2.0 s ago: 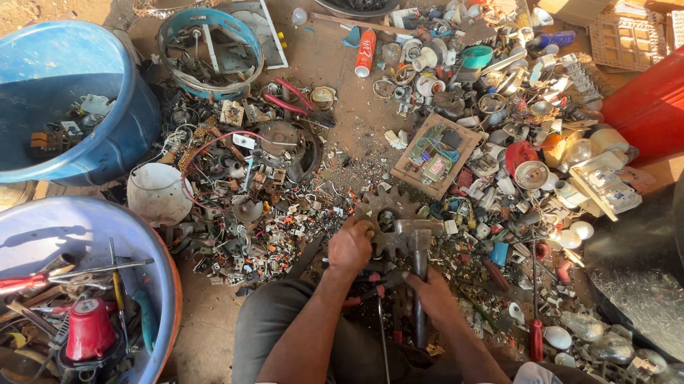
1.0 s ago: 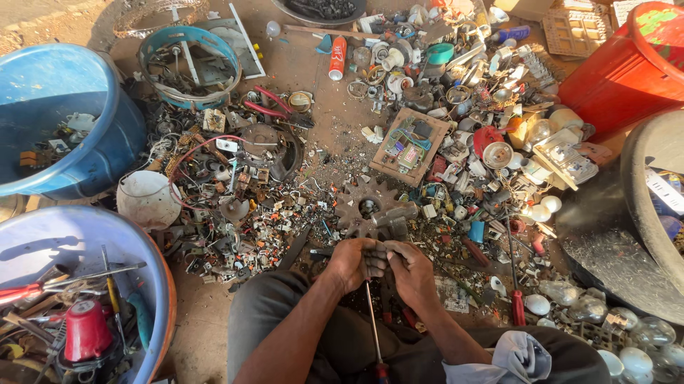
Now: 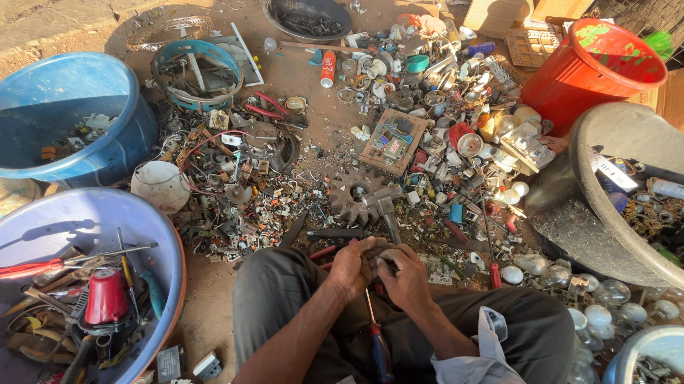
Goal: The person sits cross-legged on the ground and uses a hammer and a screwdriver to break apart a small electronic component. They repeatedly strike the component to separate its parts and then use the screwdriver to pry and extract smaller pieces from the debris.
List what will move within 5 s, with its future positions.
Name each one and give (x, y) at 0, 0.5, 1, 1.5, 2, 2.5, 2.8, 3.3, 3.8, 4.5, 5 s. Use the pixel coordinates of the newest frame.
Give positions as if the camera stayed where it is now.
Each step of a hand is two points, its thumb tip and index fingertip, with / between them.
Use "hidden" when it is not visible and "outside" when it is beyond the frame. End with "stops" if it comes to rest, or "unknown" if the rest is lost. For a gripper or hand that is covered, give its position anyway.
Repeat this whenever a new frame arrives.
small dark electrical component: (376, 256) (385, 268) (383, 269) (342, 209) (343, 205) (342, 207) (335, 206) (335, 207) (350, 207) hidden hidden
left hand: (370, 240)/(384, 242) (379, 261)/(382, 262) (375, 261)/(378, 262) (344, 211)/(344, 213) (349, 204)/(348, 205) (348, 206)/(344, 207) (330, 199)/(332, 203) (329, 200)/(333, 202) (348, 205)/(347, 203) (331, 207)/(360, 213) (329, 220)/(342, 219)
right hand: (379, 262)/(382, 256) (391, 268)/(387, 269) (390, 264)/(385, 269) (390, 237)/(401, 228) (384, 240)/(396, 228) (382, 231)/(386, 225) (384, 228)/(392, 216) (378, 231)/(388, 213) (386, 227)/(389, 219) (395, 234)/(390, 231) (462, 271)/(455, 260)

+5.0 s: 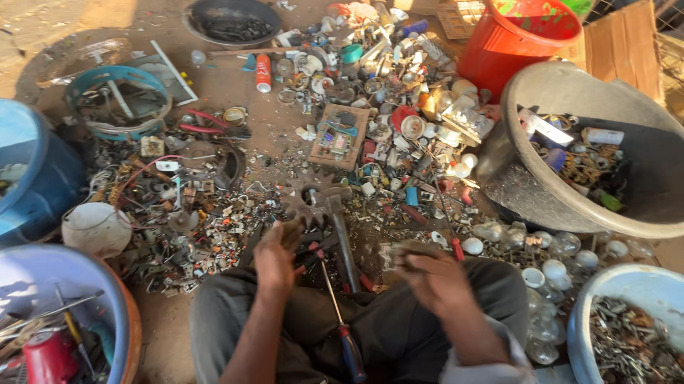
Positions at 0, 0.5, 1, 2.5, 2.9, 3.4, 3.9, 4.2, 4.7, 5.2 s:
small part with thin metal strip: hidden hidden hidden (335, 263) (332, 256) (329, 247) (325, 244) (328, 242) (330, 242) (337, 239)
left hand: (276, 227)/(291, 224) (308, 217)/(307, 218) (301, 212)/(297, 216) (332, 257)/(336, 255) (326, 243)/(329, 239) (315, 232)/(320, 234) (313, 228)/(319, 230) (323, 232)/(323, 235) (327, 230)/(327, 236) (330, 234)/(334, 238)
right hand: (412, 256)/(405, 245) (597, 283)/(609, 277) (377, 212)/(382, 208) (345, 269)/(335, 270) (347, 261)/(335, 260) (352, 250)/(341, 248) (345, 250)/(336, 246) (340, 245)/(337, 241) (340, 244)/(335, 249) (348, 233)/(343, 239)

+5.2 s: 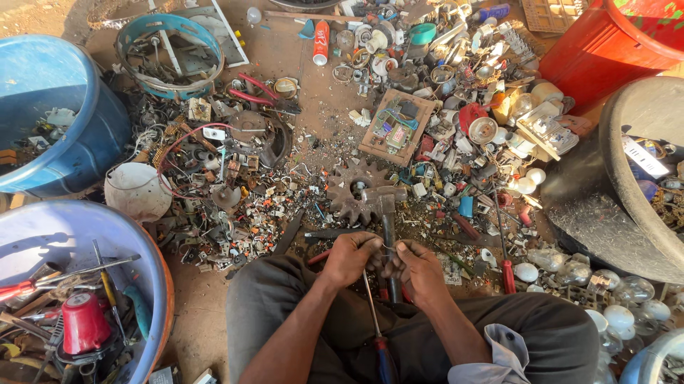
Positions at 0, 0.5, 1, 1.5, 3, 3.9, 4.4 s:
metal hammer: (388, 228) (389, 229) (384, 225) (389, 226) (423, 249) stops
small part with thin metal strip: (387, 249) (342, 222) (342, 222) (345, 219) (390, 260) (390, 265) (394, 257)
left hand: (380, 242)/(382, 247) (347, 218)/(349, 223) (345, 221)/(344, 223) (347, 220)/(345, 223) (380, 253)/(384, 252) (382, 255)/(388, 262) (391, 257)/(380, 262)
right hand: (400, 245)/(393, 250) (389, 229)/(387, 236) (381, 238)/(392, 211) (384, 239)/(397, 215) (404, 259)/(407, 257) (401, 270)/(394, 269) (400, 264)/(405, 261)

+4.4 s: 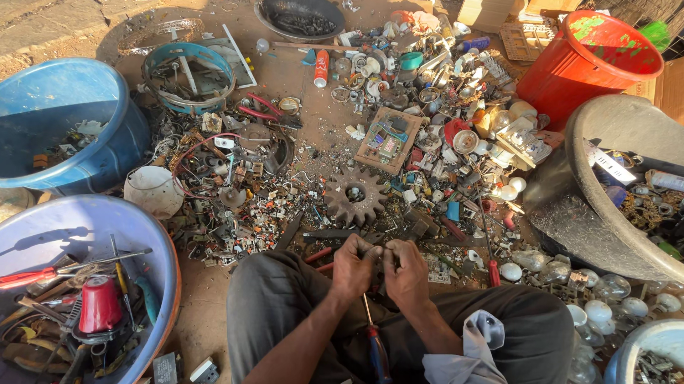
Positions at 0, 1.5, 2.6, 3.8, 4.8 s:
left hand: (379, 250)/(369, 254) (368, 236)/(370, 238) (359, 232)/(365, 234) (353, 237)/(354, 233) (343, 223)/(339, 232)
right hand: (387, 253)/(391, 250) (384, 247)/(376, 245) (403, 237)/(394, 234) (668, 340)/(669, 338) (444, 214)/(438, 193)

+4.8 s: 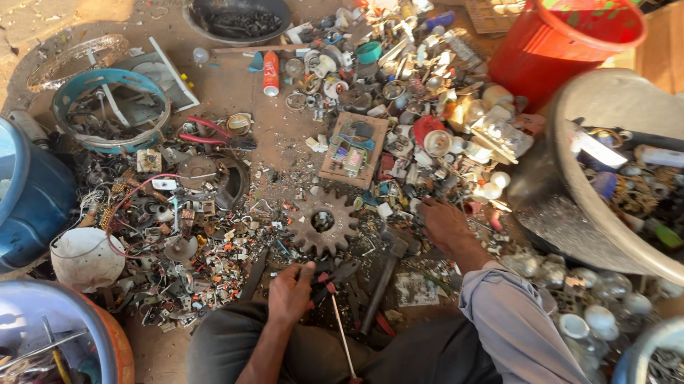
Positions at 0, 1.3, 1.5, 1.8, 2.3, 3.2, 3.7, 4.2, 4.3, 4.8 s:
metal hammer: (387, 272) (391, 269) (400, 267) (395, 267) (355, 248) (351, 245) (364, 249) (369, 262) (345, 256) (349, 252)
left hand: (311, 263)/(309, 271) (327, 251)/(315, 234) stops
right hand: (426, 229)/(418, 205) (375, 285)/(399, 259) (387, 267)/(400, 263) (392, 265)/(390, 269) (354, 274)/(365, 244) (351, 271)/(361, 240) (361, 273)/(371, 241) (360, 278)/(370, 251) (349, 281)/(357, 253) (350, 272)/(358, 249)

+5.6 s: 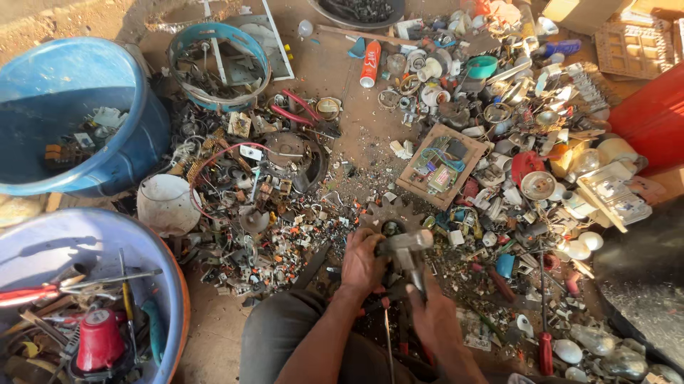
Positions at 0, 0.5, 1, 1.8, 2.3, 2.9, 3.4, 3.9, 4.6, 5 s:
metal hammer: (411, 269) (424, 282) (416, 271) (434, 274) (426, 276) (435, 294) (435, 307) (431, 300) (467, 332) (460, 354)
left hand: (387, 262)/(382, 241) (378, 249)/(373, 238) (380, 253)/(382, 250) (377, 260)/(379, 253) (374, 263)/(376, 252) (359, 248)/(364, 244) (372, 251)/(377, 247) (369, 251)/(370, 244) (314, 252)/(307, 250) (323, 256)/(315, 256)
right hand: (416, 294)/(428, 271) (418, 296)/(426, 276) (412, 294)/(423, 269) (422, 292)/(439, 260) (420, 296)/(425, 265) (432, 292)/(431, 284) (423, 313)/(427, 316) (421, 307)/(424, 306) (458, 337)/(455, 339) (453, 345)/(449, 348)

